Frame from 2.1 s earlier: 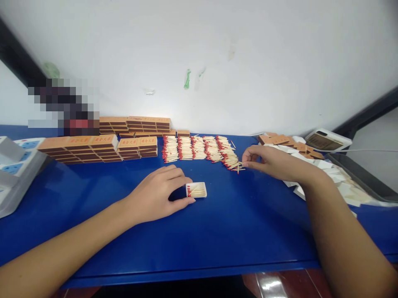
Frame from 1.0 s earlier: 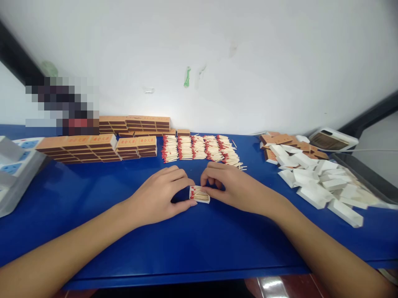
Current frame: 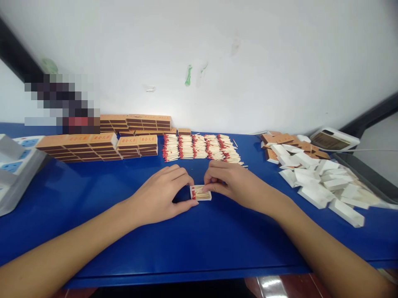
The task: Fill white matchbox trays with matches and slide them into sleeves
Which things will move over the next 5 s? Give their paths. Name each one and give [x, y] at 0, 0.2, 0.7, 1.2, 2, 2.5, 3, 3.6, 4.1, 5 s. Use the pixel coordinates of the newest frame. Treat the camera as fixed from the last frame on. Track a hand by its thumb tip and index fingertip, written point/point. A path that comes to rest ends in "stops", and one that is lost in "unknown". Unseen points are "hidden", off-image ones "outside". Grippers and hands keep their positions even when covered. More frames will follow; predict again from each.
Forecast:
small bunch of red-tipped matches: hidden hidden hidden hidden [238, 168] [237, 167] [226, 167] [213, 174] hidden hidden
right hand: [204, 187]/[209, 189] [202, 192]/[201, 194] [201, 194]/[200, 194] [204, 190]/[208, 193] [240, 173]/[246, 171] [238, 166]/[247, 169] [228, 166]/[234, 170] [215, 171]/[218, 177] [209, 182]/[206, 184] [217, 172]/[217, 176]

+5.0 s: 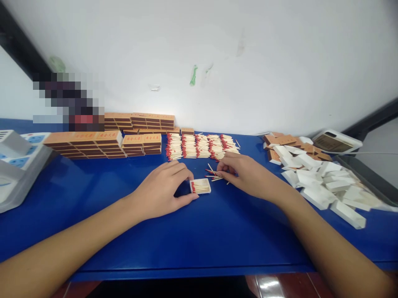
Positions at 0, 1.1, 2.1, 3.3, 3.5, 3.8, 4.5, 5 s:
right hand: [220, 171]/[220, 175] [220, 172]/[222, 176] [215, 180]/[216, 183] [203, 175]/[202, 176] [214, 172]/[214, 175] [218, 177]/[220, 181] [218, 164]/[213, 167] [217, 167]/[215, 170]

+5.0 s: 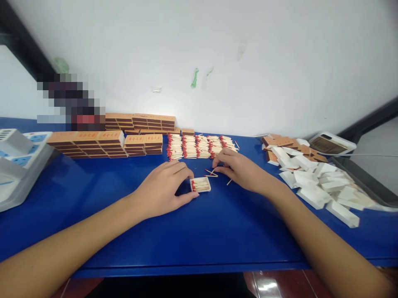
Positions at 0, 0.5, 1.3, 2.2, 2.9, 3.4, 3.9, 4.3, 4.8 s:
red-tipped match: hidden hidden hidden hidden hidden hidden [229, 169] [228, 169] [219, 172]
right hand: [217, 167]/[215, 170] [207, 181]/[206, 184] [213, 172]/[212, 173] [208, 182]/[207, 185] [206, 179]/[206, 182] [202, 186]/[202, 188] [228, 162]/[229, 166] [226, 169]/[228, 171] [217, 172]/[222, 175]

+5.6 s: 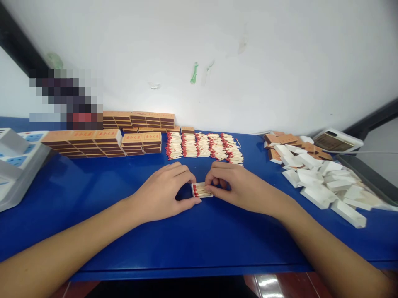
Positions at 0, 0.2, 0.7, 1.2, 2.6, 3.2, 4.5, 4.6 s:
white matchbox tray: [202, 190] [202, 189] [203, 191] [201, 187] [199, 184] [200, 181] [201, 186] [201, 186]
left hand: [199, 199]/[194, 187] [199, 198]/[194, 186] [199, 199]/[195, 187] [197, 195]/[192, 183] [196, 192]/[191, 181] [196, 189]/[191, 178] [198, 194]/[193, 183] [197, 193]/[193, 182]
right hand: [210, 186]/[210, 189] [228, 166]/[231, 171] [224, 166]/[229, 171] [215, 175]/[206, 171] [216, 168]/[211, 168] [218, 165]/[218, 169] [208, 183]/[205, 185] [215, 176]/[212, 178]

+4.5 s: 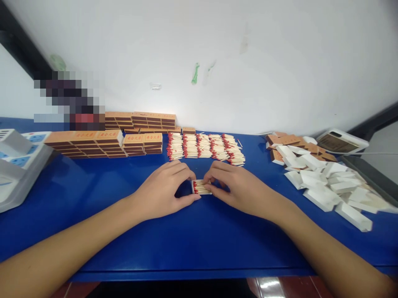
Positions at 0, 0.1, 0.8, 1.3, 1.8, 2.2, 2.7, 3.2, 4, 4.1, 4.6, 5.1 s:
red-tipped match: hidden hidden [225, 173] [224, 175] [211, 175] [204, 184] hidden hidden hidden hidden hidden hidden
red-tipped match: hidden hidden hidden hidden hidden hidden hidden hidden [239, 168] [235, 167] [205, 185] hidden
right hand: [209, 183]/[206, 186] [216, 177]/[213, 179] [228, 174]/[232, 178] [224, 175]/[231, 179] [214, 176]/[217, 179] [210, 180]/[208, 183] [216, 177]/[220, 182] [237, 158]/[239, 162] [240, 167]/[243, 171] [235, 166]/[239, 171] [211, 183]/[210, 186] [224, 172]/[225, 175]

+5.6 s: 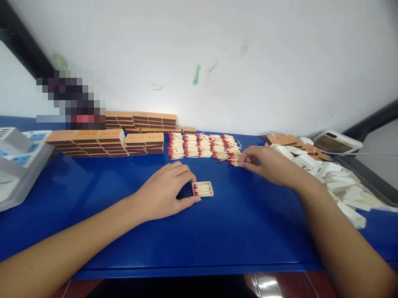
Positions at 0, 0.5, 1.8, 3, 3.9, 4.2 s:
red-tipped match: [238, 164] [213, 178] hidden hidden hidden hidden
red-tipped match: hidden hidden hidden [234, 166] [205, 186] [205, 186]
right hand: [242, 164]/[243, 167] [220, 178]/[222, 181] [231, 171]/[236, 175] [239, 167]/[242, 170] [215, 186]/[213, 190] [215, 186]/[214, 190]

